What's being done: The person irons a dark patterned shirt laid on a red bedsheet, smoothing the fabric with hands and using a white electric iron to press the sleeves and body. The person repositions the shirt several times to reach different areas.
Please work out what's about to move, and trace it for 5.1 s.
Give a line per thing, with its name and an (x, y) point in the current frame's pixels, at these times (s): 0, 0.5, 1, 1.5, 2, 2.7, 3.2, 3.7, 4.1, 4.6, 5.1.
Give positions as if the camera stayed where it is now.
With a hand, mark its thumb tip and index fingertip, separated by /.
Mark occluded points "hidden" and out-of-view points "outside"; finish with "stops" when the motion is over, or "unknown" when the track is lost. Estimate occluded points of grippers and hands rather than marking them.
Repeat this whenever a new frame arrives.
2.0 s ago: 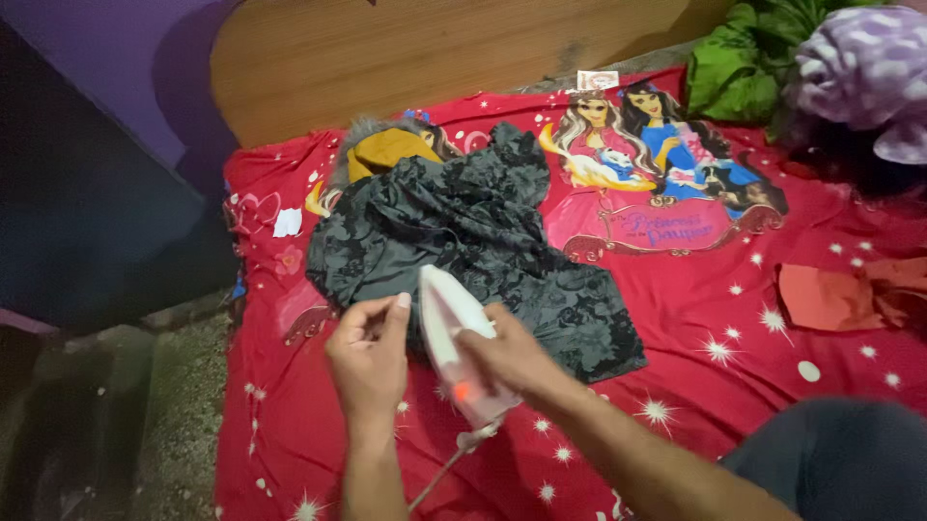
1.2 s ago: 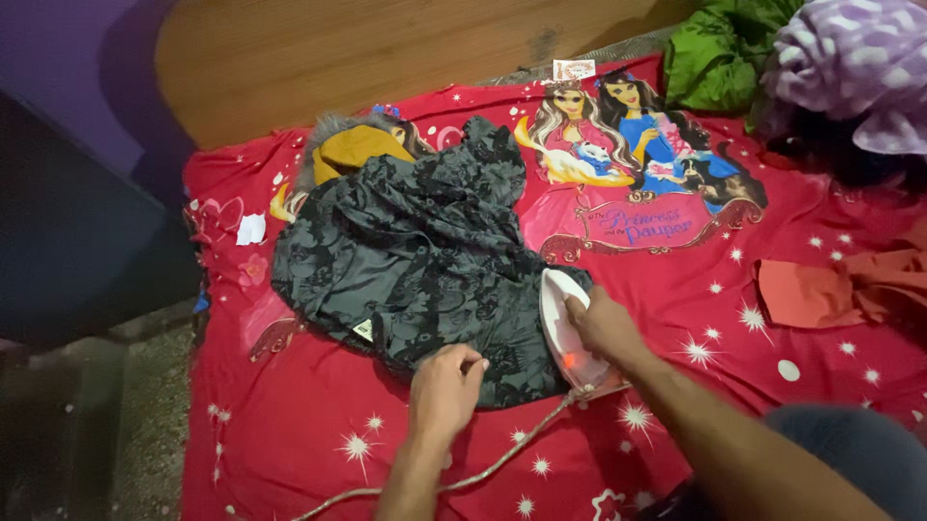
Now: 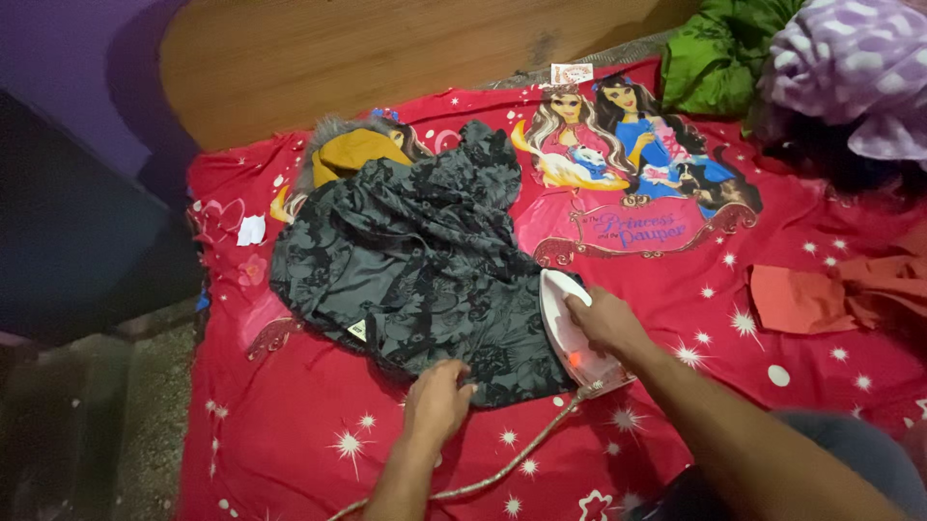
white electric iron: (578, 333) (580, 352) (570, 335) (566, 343) (522, 363) (524, 360) (580, 342) (593, 335) (592, 347) (578, 345) (542, 369)
right hand: (572, 298)/(584, 313) (567, 317)/(575, 341) (562, 298)/(573, 319) (559, 305)/(558, 331) (525, 321)/(522, 340) (523, 323)/(533, 340) (574, 305)/(585, 323) (585, 301)/(591, 320) (581, 315)/(587, 339) (563, 311)/(570, 332) (538, 331)/(542, 353)

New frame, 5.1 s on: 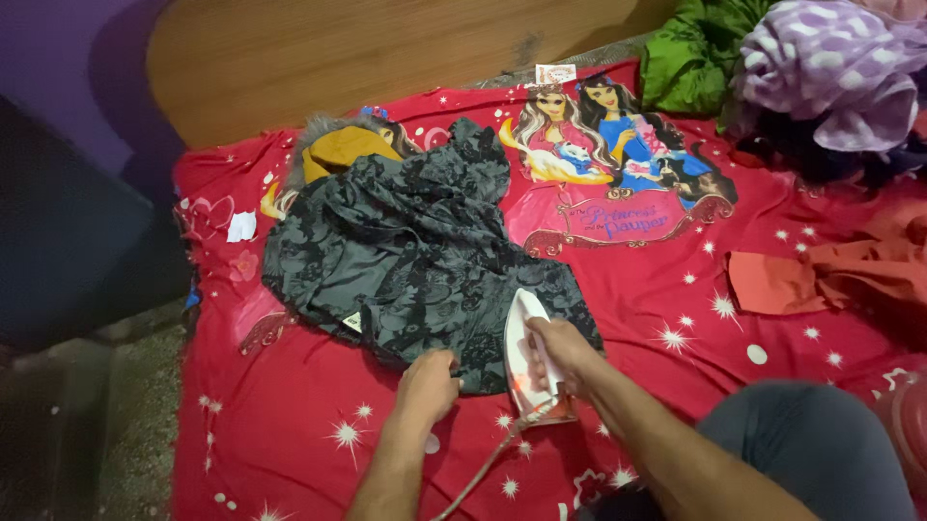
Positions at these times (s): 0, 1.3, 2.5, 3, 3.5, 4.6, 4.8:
white electric iron: (535, 357) (541, 326) (580, 325) (568, 330) (562, 316) (514, 362) (535, 353)
right hand: (530, 320)/(534, 342) (533, 292)/(543, 308) (571, 290)/(580, 315) (560, 301)/(566, 318) (555, 282)/(560, 303) (509, 328)/(513, 352) (528, 319)/(533, 343)

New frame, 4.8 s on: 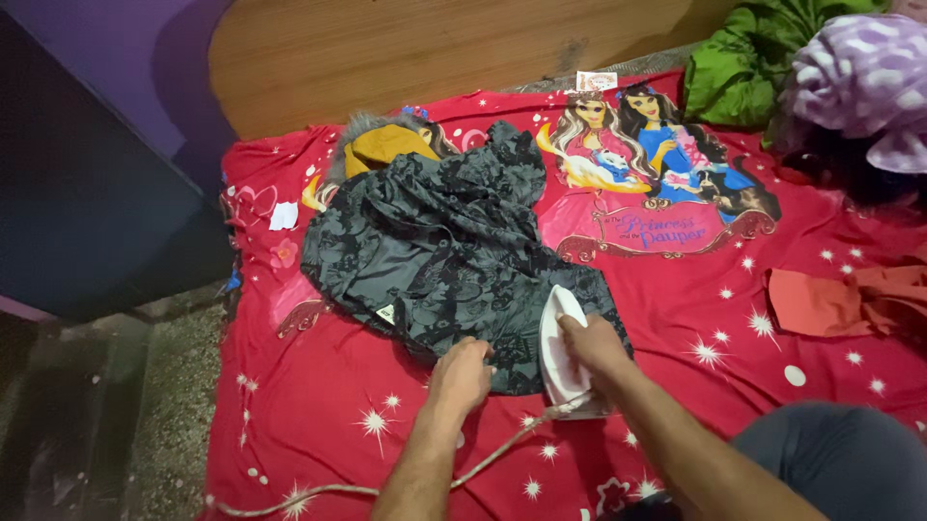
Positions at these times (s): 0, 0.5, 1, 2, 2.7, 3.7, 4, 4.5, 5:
white electric iron: (568, 352) (611, 340) (611, 315) (610, 314) (613, 321) (620, 324) (620, 342) (597, 325) (590, 350)
right hand: (563, 318)/(566, 342) (602, 306)/(613, 330) (604, 281)/(610, 305) (600, 281)/(614, 298) (599, 288)/(611, 312) (606, 288)/(621, 315) (607, 309)/(620, 336) (588, 294)/(600, 317) (580, 316)/(587, 340)

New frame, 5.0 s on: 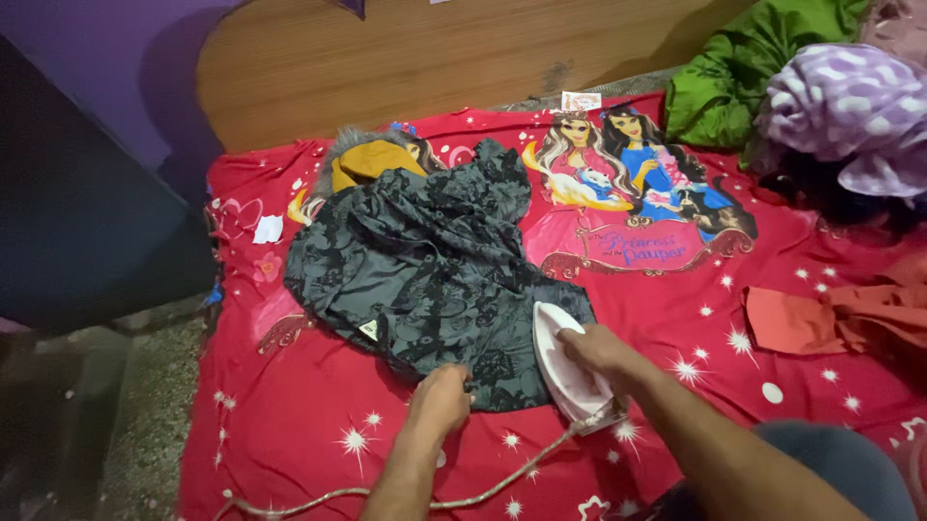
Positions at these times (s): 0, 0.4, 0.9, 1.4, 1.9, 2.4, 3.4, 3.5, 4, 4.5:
white electric iron: (572, 368) (547, 368) (525, 391) (534, 373) (545, 349) (566, 332) (606, 355) (606, 353) (599, 353) (583, 370)
right hand: (562, 334)/(569, 358) (544, 327)/(551, 351) (522, 352)/(526, 370) (528, 333)/(533, 359) (544, 312)/(549, 341) (561, 295)/(566, 324) (598, 320)/(607, 349) (597, 318)/(606, 349) (588, 319)/(596, 343) (568, 342)/(576, 360)

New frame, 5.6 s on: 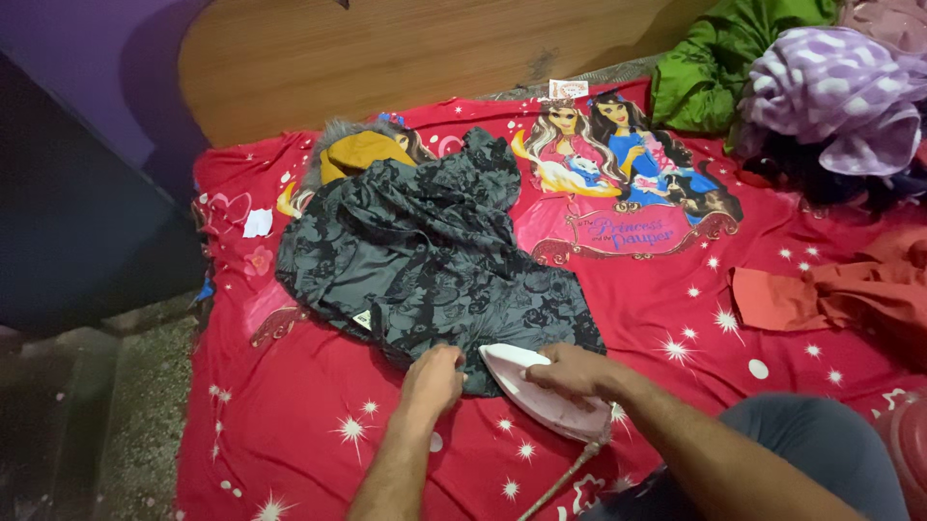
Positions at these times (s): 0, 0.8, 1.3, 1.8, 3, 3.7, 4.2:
white electric iron: (545, 391) (537, 372) (547, 347) (552, 318) (581, 352) (527, 349) (513, 363)
right hand: (528, 375)/(541, 383) (522, 344)/(536, 365) (535, 312)/(550, 332) (543, 283)/(555, 311) (569, 318)/(575, 340) (521, 309)/(524, 330) (508, 324)/(511, 345)

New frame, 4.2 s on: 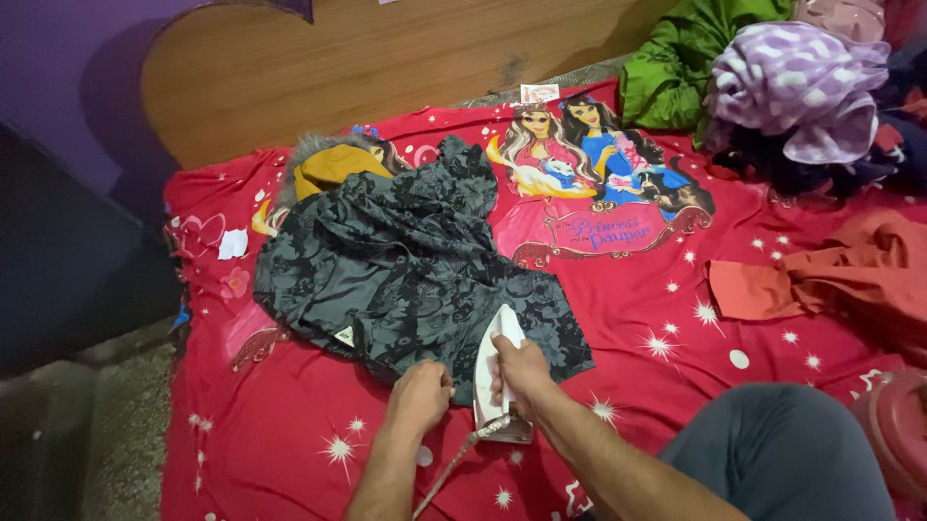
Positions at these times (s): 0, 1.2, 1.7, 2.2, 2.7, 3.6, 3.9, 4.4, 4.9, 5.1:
white electric iron: (501, 375) (556, 356) (500, 378) (523, 339) (555, 316) (536, 356) (505, 370) (504, 368) (546, 321) (563, 324)
right hand: (494, 335)/(499, 357) (546, 315)/(554, 339) (494, 339)/(499, 359) (516, 304)/(524, 323) (542, 280)/(551, 305) (528, 316)/(536, 339) (502, 328)/(503, 350) (496, 330)/(503, 351) (533, 287)/(541, 309) (550, 287)/(558, 311)

